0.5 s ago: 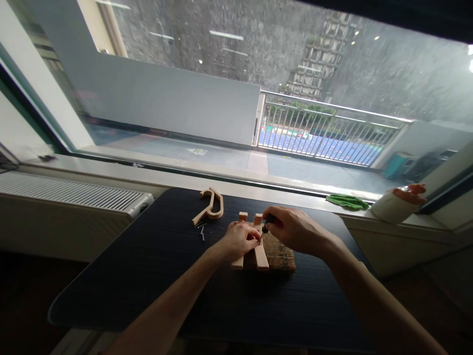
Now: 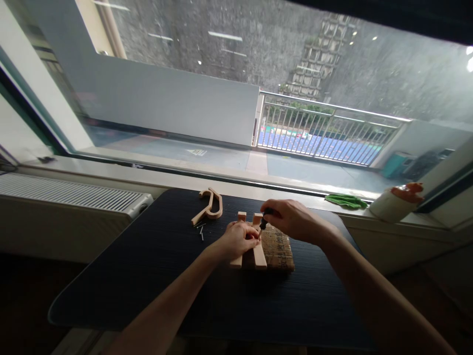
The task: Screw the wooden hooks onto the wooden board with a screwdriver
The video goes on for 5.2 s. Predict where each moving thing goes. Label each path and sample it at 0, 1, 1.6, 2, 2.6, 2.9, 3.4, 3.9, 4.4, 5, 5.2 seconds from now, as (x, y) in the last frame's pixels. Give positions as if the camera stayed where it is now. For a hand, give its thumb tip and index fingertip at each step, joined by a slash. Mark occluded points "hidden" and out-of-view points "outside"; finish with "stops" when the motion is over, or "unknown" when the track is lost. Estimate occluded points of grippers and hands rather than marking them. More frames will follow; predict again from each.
right hand: (267, 216)/(263, 215) (260, 215)/(269, 217) (259, 216)/(265, 215) (259, 218)/(265, 221) (266, 220)/(265, 221) (265, 217)/(276, 219) (265, 220)/(273, 220) (262, 218)/(275, 217) (262, 219)/(268, 218) (266, 218)/(267, 216) (266, 220)/(269, 219)

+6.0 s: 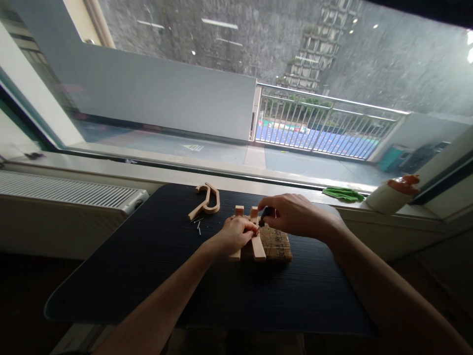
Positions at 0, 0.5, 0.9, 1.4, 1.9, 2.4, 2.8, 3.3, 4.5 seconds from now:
black-handled screwdriver: (263, 218) (275, 212) (279, 237) (279, 240) (279, 241) (280, 240) (280, 240) (280, 240) (268, 224)
right hand: (268, 217)/(260, 213) (278, 206)/(281, 206) (284, 244)/(286, 239) (282, 249)/(284, 244) (283, 249)/(284, 244) (283, 249)/(284, 244) (283, 249)/(284, 244) (283, 249)/(283, 244) (271, 222)/(272, 219)

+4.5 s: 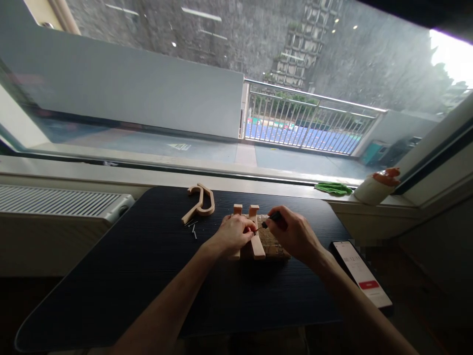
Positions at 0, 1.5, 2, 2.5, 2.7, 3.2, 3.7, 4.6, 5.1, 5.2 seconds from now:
black-handled screwdriver: (268, 223) (260, 213) stops
right hand: (270, 220)/(270, 218) (263, 212)/(257, 203) (267, 210)/(257, 204) (267, 211)/(259, 202) (265, 212)/(258, 204) (269, 209)/(257, 202) (267, 211)/(256, 205) (265, 213)/(259, 205) (268, 215)/(255, 209) (268, 215)/(254, 204)

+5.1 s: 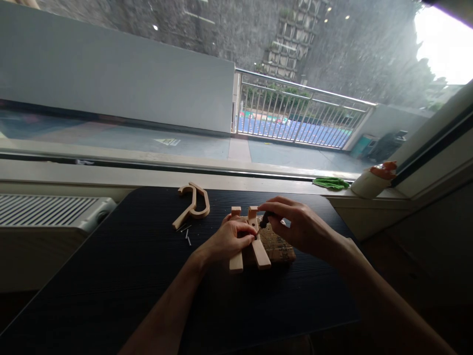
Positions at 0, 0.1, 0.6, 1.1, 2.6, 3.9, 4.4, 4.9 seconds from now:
left hand: (254, 236)/(260, 238) (254, 236)/(260, 237) (254, 237)/(259, 238) (255, 236)/(260, 238) (238, 221)/(240, 223) (243, 220)/(243, 212) stops
right hand: (273, 219)/(258, 213) (273, 219)/(257, 207) (272, 215)/(257, 205) (268, 217)/(263, 208) (272, 216)/(263, 210) (269, 218)/(264, 215) (274, 219)/(264, 211) (269, 219)/(269, 215)

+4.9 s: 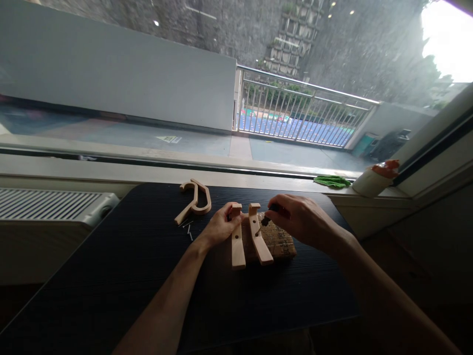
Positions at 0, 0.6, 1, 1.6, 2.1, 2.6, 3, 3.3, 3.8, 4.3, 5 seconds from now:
right hand: (270, 214)/(271, 211) (276, 218)/(268, 211) (269, 217)/(271, 214) (275, 217)/(266, 210) (269, 217)/(271, 213) (272, 222)/(270, 218) (267, 219)/(274, 216) (273, 219)/(270, 215) (273, 216)/(263, 206) (268, 213)/(256, 204) (263, 216)/(265, 207)

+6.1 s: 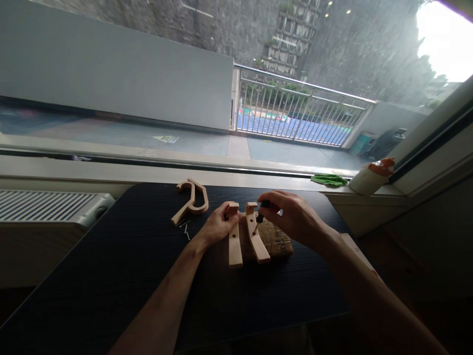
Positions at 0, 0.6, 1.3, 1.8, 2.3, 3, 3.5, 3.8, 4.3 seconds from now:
right hand: (263, 211)/(258, 204) (273, 212)/(261, 202) (276, 214)/(259, 203) (271, 212)/(263, 203) (269, 215)/(262, 211) (271, 212)/(261, 204) (270, 220)/(258, 213) (273, 217)/(256, 206) (267, 217)/(258, 208)

